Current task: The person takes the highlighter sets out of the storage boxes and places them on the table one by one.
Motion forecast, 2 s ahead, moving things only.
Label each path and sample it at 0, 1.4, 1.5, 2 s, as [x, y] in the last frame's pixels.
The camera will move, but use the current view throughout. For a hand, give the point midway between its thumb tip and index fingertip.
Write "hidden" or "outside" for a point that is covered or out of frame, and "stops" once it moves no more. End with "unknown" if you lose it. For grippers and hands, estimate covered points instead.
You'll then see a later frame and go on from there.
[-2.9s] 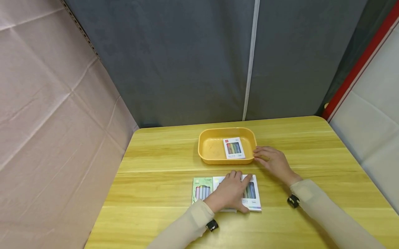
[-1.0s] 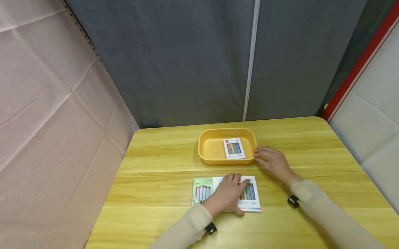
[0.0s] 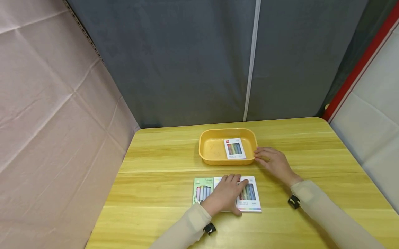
left hand: [246, 200] [243, 180] [243, 179] [239, 168]

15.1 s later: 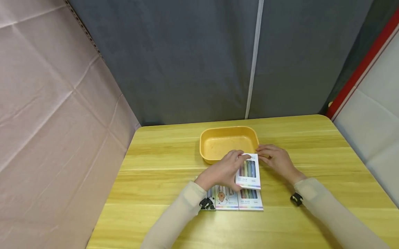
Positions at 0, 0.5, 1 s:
white highlighter set box with red logo: [248, 171] [249, 176] [251, 182]
left hand: [246, 173] [248, 178] [249, 184]

